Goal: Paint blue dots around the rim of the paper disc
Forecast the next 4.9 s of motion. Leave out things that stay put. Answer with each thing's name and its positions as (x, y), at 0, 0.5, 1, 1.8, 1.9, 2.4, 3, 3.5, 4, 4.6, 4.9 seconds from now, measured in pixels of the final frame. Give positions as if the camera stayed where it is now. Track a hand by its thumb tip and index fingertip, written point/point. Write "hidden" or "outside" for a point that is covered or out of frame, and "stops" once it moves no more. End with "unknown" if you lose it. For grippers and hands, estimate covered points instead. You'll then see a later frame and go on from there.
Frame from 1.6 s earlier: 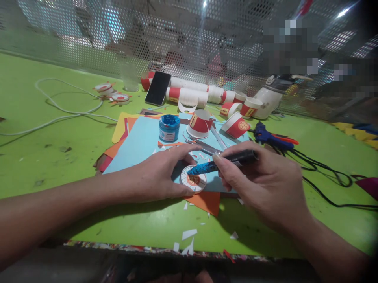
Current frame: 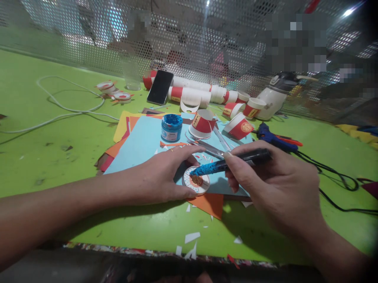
black marker with blue paint-covered tip: (231, 164) (228, 164) (225, 163) (263, 148) (261, 147) (265, 144) (256, 141) (247, 146) (228, 155) (221, 158) (221, 159)
left hand: (197, 191)/(212, 155) (196, 192)/(212, 154) (195, 191)/(211, 153) (198, 193)/(203, 154) (197, 192)/(203, 152) (198, 195)/(205, 152) (197, 193)/(202, 148) (197, 195)/(198, 146) (197, 192)/(203, 142) (196, 192)/(209, 146) (195, 192)/(209, 148)
right hand: (224, 156)/(228, 163) (223, 157)/(227, 165) (216, 155)/(226, 168) (263, 134)/(265, 149) (263, 134)/(265, 146) (269, 127)/(268, 141) (264, 128)/(258, 132) (258, 134)/(251, 139) (231, 147)/(230, 156) (222, 156)/(220, 159) (222, 156)/(220, 159)

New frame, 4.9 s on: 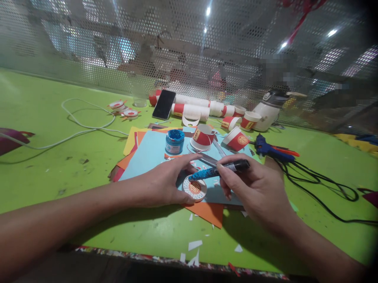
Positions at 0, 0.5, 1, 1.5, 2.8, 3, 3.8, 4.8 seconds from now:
black marker with blue paint-covered tip: (219, 171) (217, 171) (226, 169) (254, 161) (225, 146) (209, 157) (255, 140) (235, 154)
small jar of blue paint: (175, 142) (175, 142) (175, 142) (175, 142) (185, 150) (186, 155) (183, 149) (171, 141)
left hand: (197, 201)/(209, 160) (197, 201)/(205, 158) (198, 201)/(209, 162) (197, 205)/(202, 161) (188, 162)/(190, 138) (187, 167)/(191, 144) (184, 164)/(186, 144) (180, 150)/(175, 138)
right hand: (219, 168)/(218, 171) (215, 169)/(217, 171) (225, 166)/(225, 170) (259, 149)/(256, 157) (227, 149)/(225, 143) (202, 159)/(198, 151) (259, 142)/(255, 139) (250, 136)/(246, 151)

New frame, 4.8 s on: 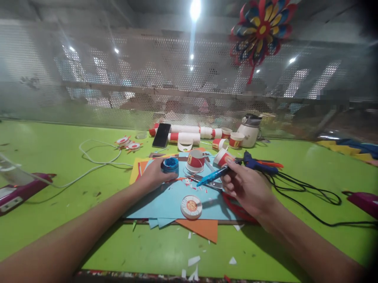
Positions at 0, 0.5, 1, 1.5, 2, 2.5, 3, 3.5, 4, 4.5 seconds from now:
black marker with blue paint-covered tip: (219, 174) (221, 177) (224, 177) (215, 184) (210, 186) stops
left hand: (178, 174)/(173, 163) (166, 159)/(159, 151) (185, 221)/(190, 185) (194, 216)/(196, 179) (195, 219)/(197, 182) stops
right hand: (224, 160)/(228, 170) (227, 160)/(230, 173) (226, 161)/(231, 174) (212, 178)/(216, 188) (207, 184)/(211, 188) (207, 186)/(209, 187) (207, 187)/(208, 188) (209, 184)/(211, 187) (208, 183)/(213, 188) (206, 185)/(211, 190)

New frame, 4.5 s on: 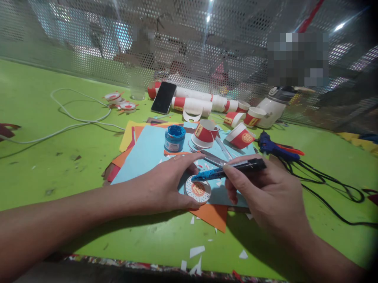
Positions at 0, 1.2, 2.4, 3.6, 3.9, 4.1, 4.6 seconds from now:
right hand: (225, 166)/(228, 173) (227, 165)/(230, 173) (223, 166)/(228, 175) (222, 167)/(230, 179) (222, 168)/(230, 180) (222, 167)/(231, 179) (224, 164)/(234, 181)

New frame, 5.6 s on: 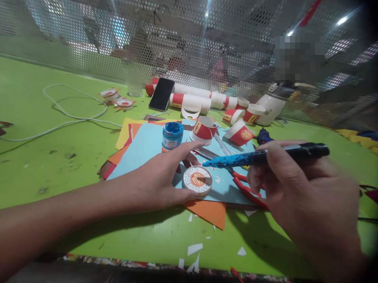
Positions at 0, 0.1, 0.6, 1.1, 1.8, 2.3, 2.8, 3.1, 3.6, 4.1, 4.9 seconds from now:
black marker with blue paint-covered tip: (260, 157) (246, 163) (229, 170) (226, 168) (237, 165) (229, 168) (228, 168) (228, 168) (234, 167) (230, 168) (244, 165)
left hand: (199, 194)/(205, 143) (196, 194)/(205, 147) (195, 199)/(208, 153) (195, 197)/(211, 153) (197, 197)/(209, 156) (197, 198)/(209, 157) (197, 197)/(211, 159) (197, 197)/(207, 154) (197, 199)/(206, 154) (195, 198)/(207, 155) (197, 197)/(208, 157)
right hand: (266, 146)/(262, 155) (247, 154)/(246, 160) (225, 164)/(225, 168) (223, 163)/(225, 167) (233, 155)/(237, 166) (225, 158)/(228, 168) (222, 160)/(227, 170) (226, 159)/(229, 169) (229, 158)/(234, 168) (225, 161)/(229, 169) (238, 155)/(241, 170)

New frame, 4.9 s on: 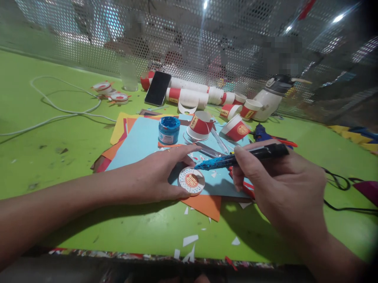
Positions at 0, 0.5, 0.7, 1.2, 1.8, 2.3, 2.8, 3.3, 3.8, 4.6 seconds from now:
black marker with blue paint-covered tip: (240, 158) (226, 161) (225, 162) (223, 162) (241, 155) (228, 161) (226, 161) (226, 160) (225, 163) (255, 154)
right hand: (234, 148)/(237, 163) (220, 154)/(225, 166) (219, 153)/(225, 167) (216, 153)/(225, 168) (233, 147)/(237, 166) (221, 151)/(229, 166) (220, 152)/(227, 168) (220, 151)/(229, 170) (219, 154)/(225, 169) (256, 139)/(258, 150)

